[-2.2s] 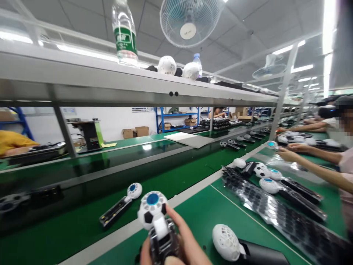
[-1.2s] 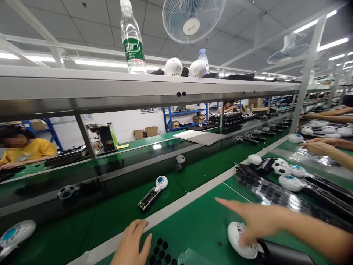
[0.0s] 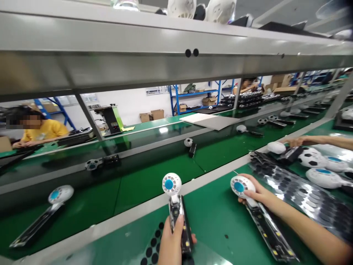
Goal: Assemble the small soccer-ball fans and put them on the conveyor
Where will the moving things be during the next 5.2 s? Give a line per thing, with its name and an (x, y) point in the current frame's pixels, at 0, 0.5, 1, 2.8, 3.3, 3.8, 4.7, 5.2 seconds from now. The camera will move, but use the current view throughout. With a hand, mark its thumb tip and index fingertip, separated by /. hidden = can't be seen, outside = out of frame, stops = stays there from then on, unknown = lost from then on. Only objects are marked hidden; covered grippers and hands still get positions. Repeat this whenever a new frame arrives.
white-headed fan with black handle: (176, 210) (196, 208) (159, 202) (168, 189) (169, 192) (183, 178) (205, 147) (205, 147)
white-headed fan with black handle: (45, 212) (45, 212) (45, 212) (45, 212) (45, 212) (45, 212) (184, 198) (185, 199)
clear sheet of round black stickers: (154, 247) (154, 247) (189, 235) hidden hidden (186, 214) (186, 214) hidden
left hand: (181, 211)/(182, 218) (205, 216)/(201, 211) (176, 205)/(173, 206) (182, 212)/(171, 205) (182, 212)/(170, 205) unknown
right hand: (243, 189)/(239, 177) outside/(231, 254) (215, 258)/(201, 249) (182, 205)/(178, 210) (182, 205)/(178, 197) (187, 175)/(186, 170) (200, 207)/(196, 207) (191, 194)/(188, 198)

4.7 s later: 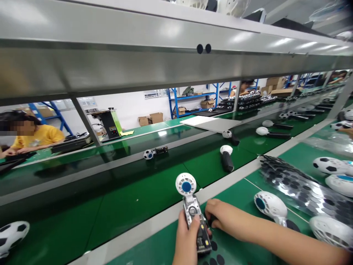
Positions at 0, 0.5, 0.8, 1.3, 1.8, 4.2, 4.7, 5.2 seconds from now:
white-headed fan with black handle: (192, 210) (193, 206) (192, 204) (192, 205) (193, 206) (249, 143) stops
soccer-ball fan with black patches: (10, 239) (10, 239) (10, 239) (10, 239) (10, 239) hidden hidden (162, 240)
soccer-ball fan with black patches: (156, 152) (156, 152) (156, 152) (156, 152) (156, 152) (190, 142) (195, 141) (235, 210)
left hand: (196, 209)/(193, 209) (205, 226)/(189, 207) (206, 225)/(191, 208) (204, 219)/(190, 208) (206, 225)/(190, 207) unknown
right hand: (213, 222)/(209, 222) (203, 208)/(200, 213) (200, 211)/(197, 218) (200, 212)/(197, 218) (197, 212)/(191, 197) (184, 147)/(182, 142) (196, 138)/(200, 120) (216, 180)/(212, 157)

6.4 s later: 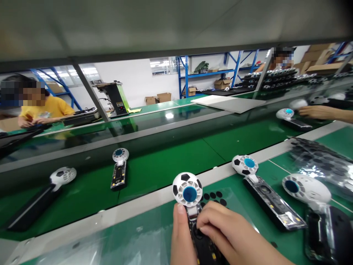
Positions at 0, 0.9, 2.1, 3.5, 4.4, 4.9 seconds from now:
soccer-ball fan with black patches: (194, 213) (200, 216) (202, 156) (249, 115) stops
white-headed fan with black handle: (119, 168) (119, 168) (155, 154) (193, 187) (191, 186) (202, 185)
left hand: (185, 211)/(185, 205) (184, 204)/(186, 201) (162, 156)/(158, 156) (183, 193)/(187, 189) (182, 196)/(186, 190) (191, 194)/(192, 187)
right hand: (205, 224)/(199, 237) (206, 229)/(202, 245) (199, 153)/(197, 155) (198, 192)/(193, 199) (195, 195)/(190, 204) (200, 197)/(193, 178)

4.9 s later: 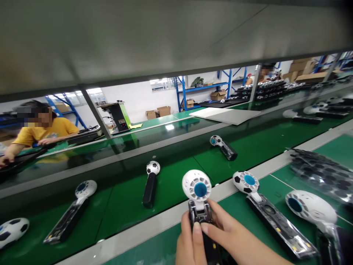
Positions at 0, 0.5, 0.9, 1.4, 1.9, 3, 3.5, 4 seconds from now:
white-headed fan with black handle: (201, 212) (205, 157) (219, 154) stops
soccer-ball fan with black patches: (151, 183) (163, 178) (181, 199) (186, 217) (190, 217) (181, 222) (178, 171) (178, 163)
white-headed fan with black handle: (73, 209) (73, 209) (73, 209) (73, 209) (73, 209) (73, 209) (73, 209) (158, 172)
left hand: (192, 219)/(194, 209) (165, 179)/(163, 184) (178, 193)/(189, 207) (200, 227)/(181, 218) (206, 242)/(181, 215) (185, 223)/(177, 217) (176, 168)/(175, 169) (159, 177)/(158, 180)
right hand: (201, 224)/(194, 200) (199, 156)/(199, 153) (213, 227)/(203, 232) (214, 219)/(211, 224) (200, 225)/(194, 233) (217, 245)/(201, 249) (224, 237)/(214, 236) (223, 236)/(220, 242)

